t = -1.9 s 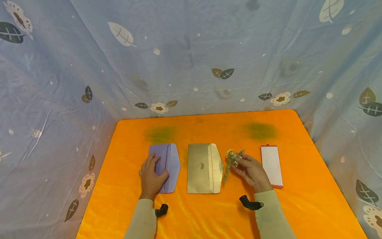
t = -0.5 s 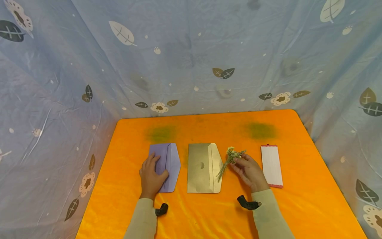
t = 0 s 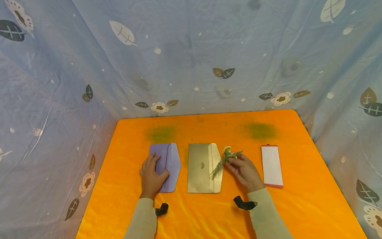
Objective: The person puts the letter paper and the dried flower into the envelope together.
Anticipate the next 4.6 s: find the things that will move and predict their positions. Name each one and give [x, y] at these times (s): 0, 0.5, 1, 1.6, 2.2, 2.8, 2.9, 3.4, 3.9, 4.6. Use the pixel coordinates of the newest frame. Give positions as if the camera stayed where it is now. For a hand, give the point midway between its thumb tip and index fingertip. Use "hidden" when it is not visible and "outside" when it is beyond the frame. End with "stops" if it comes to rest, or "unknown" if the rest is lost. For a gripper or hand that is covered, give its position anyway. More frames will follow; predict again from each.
dried flower sprig with yellow bloom: [225, 159] [220, 162] [218, 163] [215, 162] [212, 162] [208, 163] [208, 163] [204, 163] [202, 163] [197, 160]
right hand: [235, 159] [230, 160] [228, 161] [225, 162] [223, 162] [219, 163] [219, 163] [215, 163] [212, 163] [208, 160]

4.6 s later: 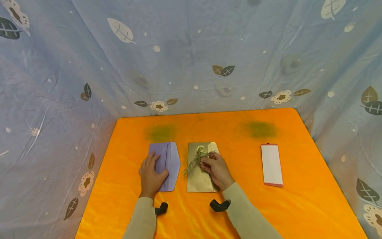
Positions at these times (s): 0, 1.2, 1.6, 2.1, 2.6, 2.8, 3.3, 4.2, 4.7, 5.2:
dried flower sprig with yellow bloom: [197, 159] [189, 156] [186, 155] [180, 158] [177, 159] [175, 161] [172, 163] [168, 161] stops
right hand: [207, 159] [197, 156] [193, 156] [187, 158] [183, 161] [181, 162] [177, 165] [174, 161] [170, 164] [166, 165]

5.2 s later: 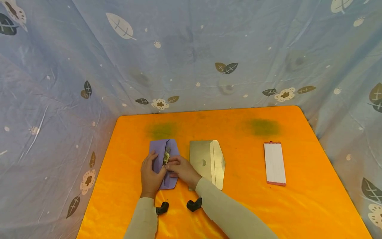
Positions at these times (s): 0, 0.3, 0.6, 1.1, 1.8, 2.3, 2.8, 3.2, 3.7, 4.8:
right hand: [168, 163] [166, 163] [166, 162] [164, 164] [160, 165] [161, 167] [169, 166] [174, 167] [188, 163] [215, 159]

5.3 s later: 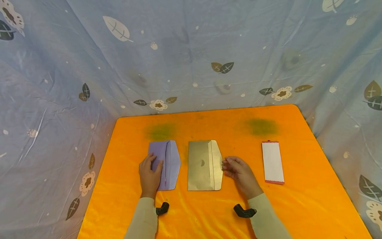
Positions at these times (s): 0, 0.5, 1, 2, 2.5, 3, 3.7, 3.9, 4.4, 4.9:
left hand: [159, 160] [160, 161] [159, 163] [208, 158] stops
right hand: [228, 160] [239, 162] [241, 162] [242, 162] [242, 162] [242, 162] [250, 161] [257, 160] [274, 158] [287, 160]

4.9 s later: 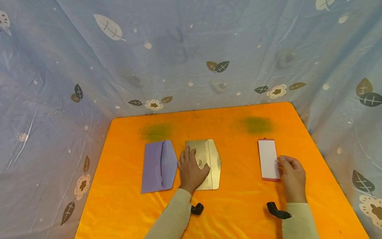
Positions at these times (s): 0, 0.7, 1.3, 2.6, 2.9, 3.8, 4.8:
white letter paper with red edges: [269, 160] [268, 159] [265, 159] [247, 159] [244, 159] [235, 159] [222, 163]
right hand: [283, 157] [280, 162] [275, 164] [255, 164] [252, 165] [244, 164] [230, 167]

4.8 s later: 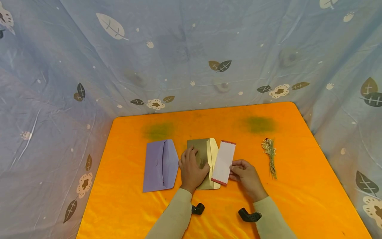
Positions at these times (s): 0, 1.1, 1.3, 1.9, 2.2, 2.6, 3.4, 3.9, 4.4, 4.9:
white letter paper with red edges: [224, 163] [217, 167] [216, 167] [215, 168] [214, 168] [213, 167] [212, 166] [211, 167] [211, 167] [210, 170]
right hand: [232, 167] [226, 169] [224, 169] [222, 169] [221, 169] [220, 169] [217, 169] [216, 169] [213, 168] [213, 167]

